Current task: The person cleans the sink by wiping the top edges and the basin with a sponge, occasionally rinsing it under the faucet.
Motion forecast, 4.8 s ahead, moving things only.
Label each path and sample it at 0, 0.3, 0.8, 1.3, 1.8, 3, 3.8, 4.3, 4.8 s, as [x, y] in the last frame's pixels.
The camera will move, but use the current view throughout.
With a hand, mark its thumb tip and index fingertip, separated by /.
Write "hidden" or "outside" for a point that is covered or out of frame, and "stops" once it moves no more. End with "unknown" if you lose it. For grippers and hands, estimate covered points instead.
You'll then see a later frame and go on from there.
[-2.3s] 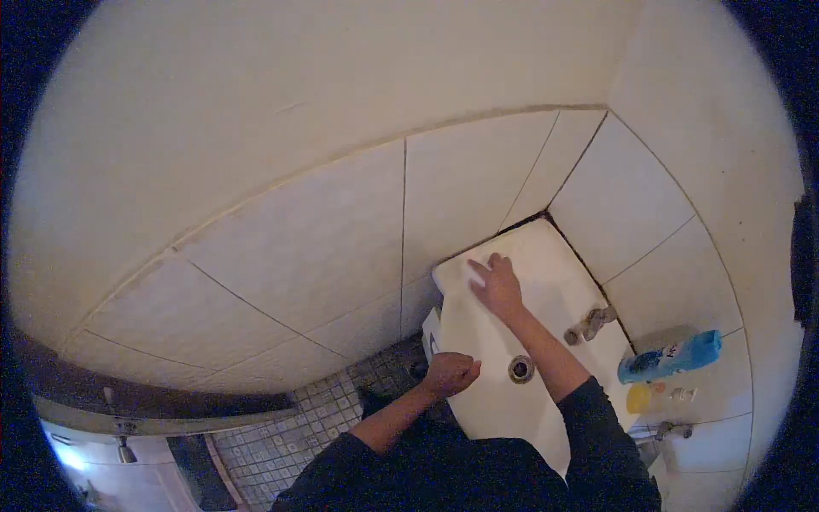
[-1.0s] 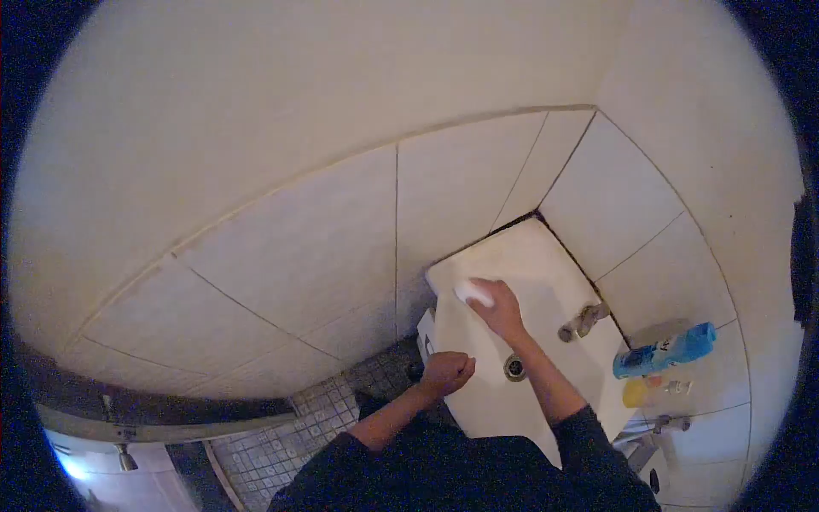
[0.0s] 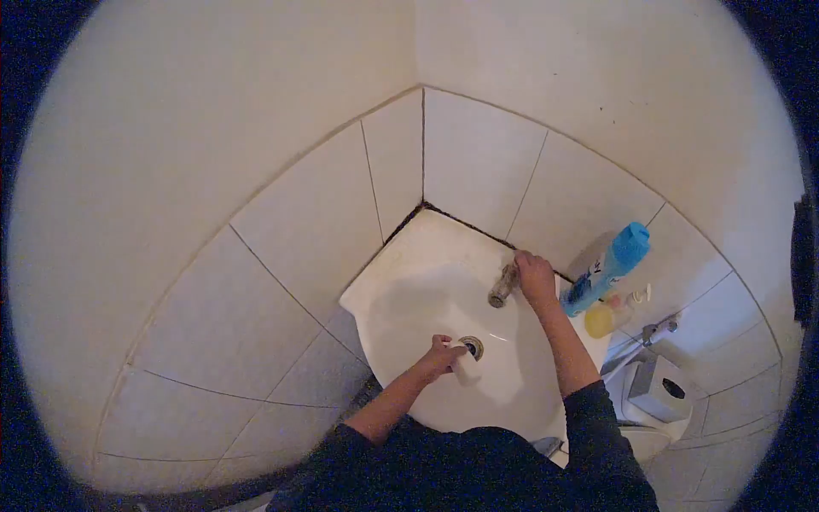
white sponge: [465, 365] [486, 351] [476, 343] [458, 356] [445, 362] [440, 370] [475, 348] [477, 342] [441, 322]
left hand: [463, 355]/[453, 335] [489, 324]/[491, 331] [480, 321]/[487, 329] [458, 344]/[458, 344] [438, 340]/[446, 343] [434, 348]/[432, 345] [476, 317]/[480, 317] [480, 329]/[473, 315] [438, 315]/[425, 306]
right hand: [518, 266]/[519, 252] [517, 259]/[520, 250] [494, 306]/[488, 313] [392, 259]/[388, 261] [374, 268]/[384, 247] [386, 269]/[385, 247] [468, 306]/[464, 313] [502, 246]/[506, 238] [452, 317]/[462, 279]

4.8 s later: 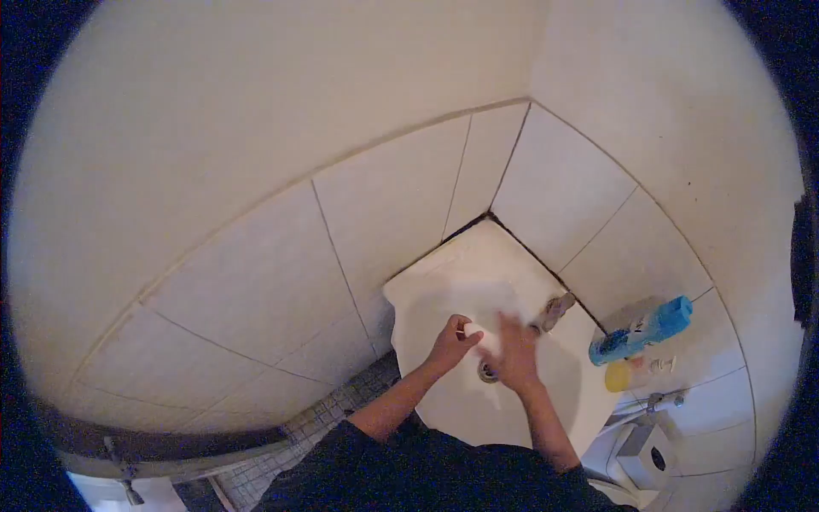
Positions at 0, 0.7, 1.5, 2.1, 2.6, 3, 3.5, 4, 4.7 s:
white sponge: [481, 339] [433, 283] [419, 323] [404, 309] [410, 308] [408, 293] [417, 294] [406, 292] [406, 281]
left hand: [480, 332]/[469, 319] [443, 351]/[430, 362] [436, 349]/[426, 359] stops
right hand: [497, 338]/[520, 304] [433, 296]/[429, 264] [418, 334]/[426, 304] [411, 312]/[401, 284] [419, 316]/[399, 292] [416, 305]/[399, 280] [417, 303]/[419, 280] [412, 306]/[402, 283] [408, 299]/[407, 272]

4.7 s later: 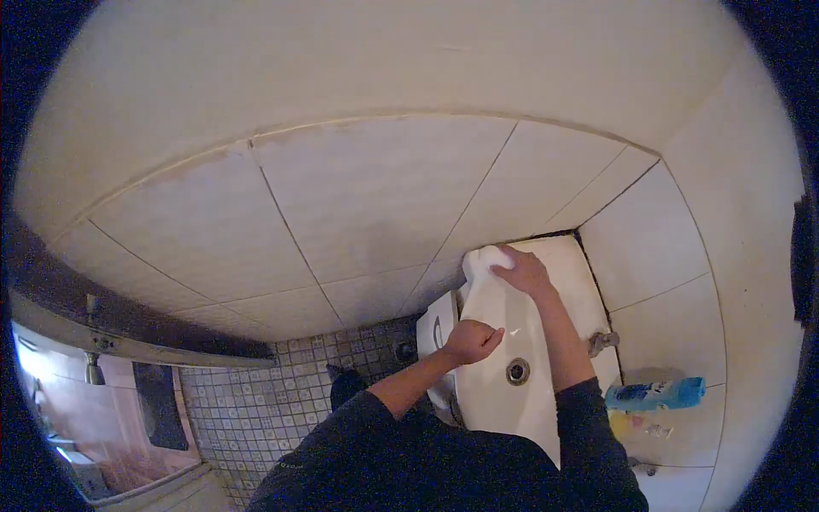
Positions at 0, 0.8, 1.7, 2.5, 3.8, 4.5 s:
white sponge: [495, 259] [488, 255] [480, 256] [499, 263] [487, 287] [511, 278]
right hand: [492, 276]/[498, 251] [486, 264]/[492, 240] [478, 264]/[485, 242] [498, 271]/[504, 245] [485, 299]/[498, 272] [506, 286]/[524, 266]

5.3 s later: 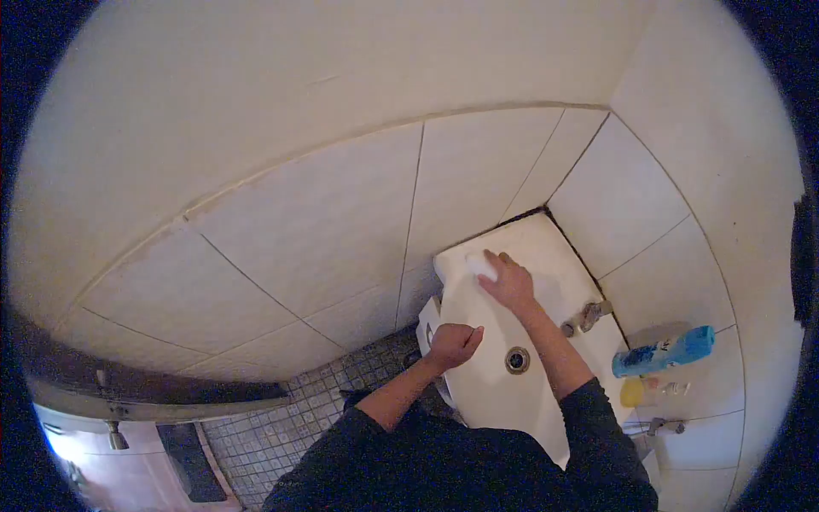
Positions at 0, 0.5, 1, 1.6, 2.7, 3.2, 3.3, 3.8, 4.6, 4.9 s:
white sponge: [481, 265] [505, 252] [509, 240] [499, 246] [508, 232] [466, 257] [494, 241] [489, 257] [479, 274] [481, 274]
right hand: [484, 277]/[491, 249] [502, 261]/[511, 237] [503, 253]/[511, 230] [496, 256]/[505, 231] [504, 245]/[515, 224] [468, 268]/[476, 242] [491, 251]/[503, 228] [481, 267]/[494, 242] [478, 286]/[489, 258] [480, 287]/[490, 258]

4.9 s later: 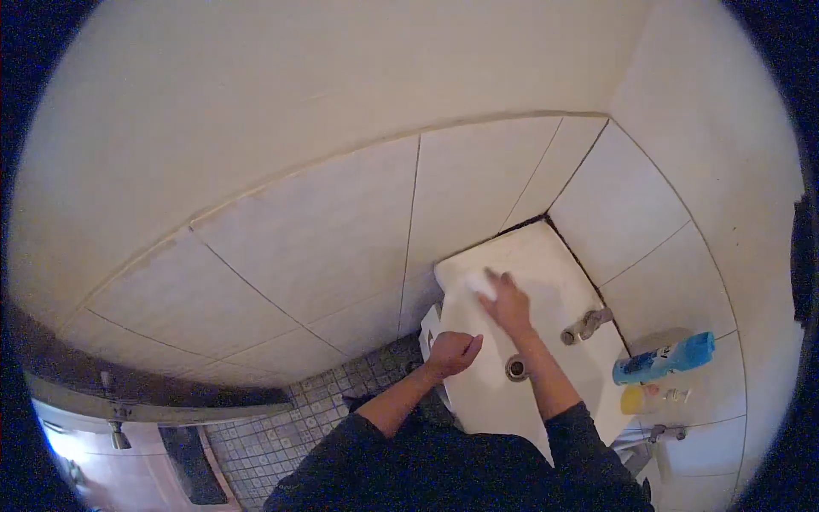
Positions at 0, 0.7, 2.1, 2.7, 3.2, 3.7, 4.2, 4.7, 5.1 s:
white sponge: [481, 283] [478, 263] [473, 287] [510, 305] [459, 268] [465, 261] [462, 264] [458, 273] [450, 276]
right hand: [480, 295]/[490, 267] [473, 276]/[481, 250] [473, 292]/[477, 273] [512, 312]/[513, 292] [465, 274]/[461, 247] [463, 271]/[469, 245] [462, 276]/[465, 249] [464, 284]/[459, 257] [455, 289]/[450, 260]

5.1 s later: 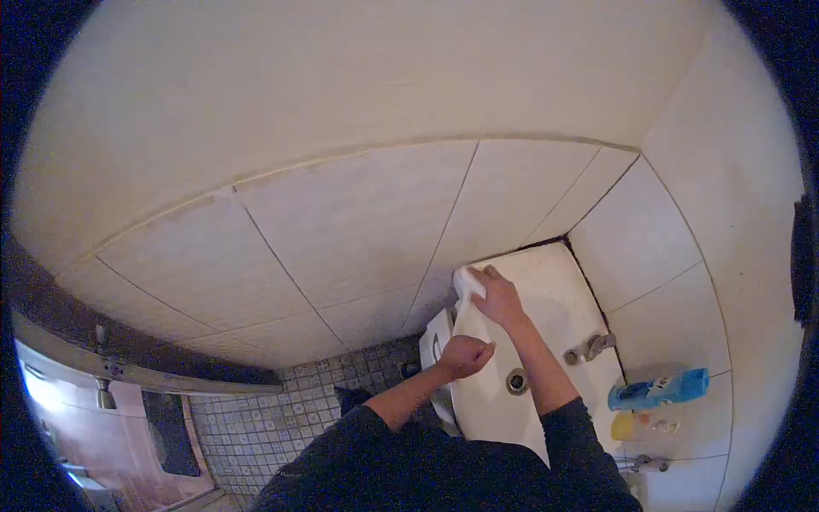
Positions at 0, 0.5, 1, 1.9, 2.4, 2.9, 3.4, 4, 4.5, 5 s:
white sponge: [471, 282] [487, 300] [479, 324] [485, 304] [515, 290] [509, 278] [498, 274] [535, 306] [553, 335] [544, 270]
left hand: [494, 344]/[477, 355] [493, 344]/[477, 354] [484, 350]/[470, 359] [483, 358]/[467, 364] [486, 358]/[469, 365] [487, 358]/[468, 365] [487, 357]/[469, 365] [488, 358]/[469, 365] [501, 341]/[480, 346] [496, 339]/[476, 346]
right hand: [474, 296]/[473, 266] [485, 311]/[490, 283] [477, 333]/[490, 308] [479, 315]/[493, 288] [501, 298]/[522, 270] [508, 292]/[510, 263] [507, 286]/[508, 257] [531, 309]/[547, 286] [552, 339]/[557, 327] [541, 275]/[548, 260]

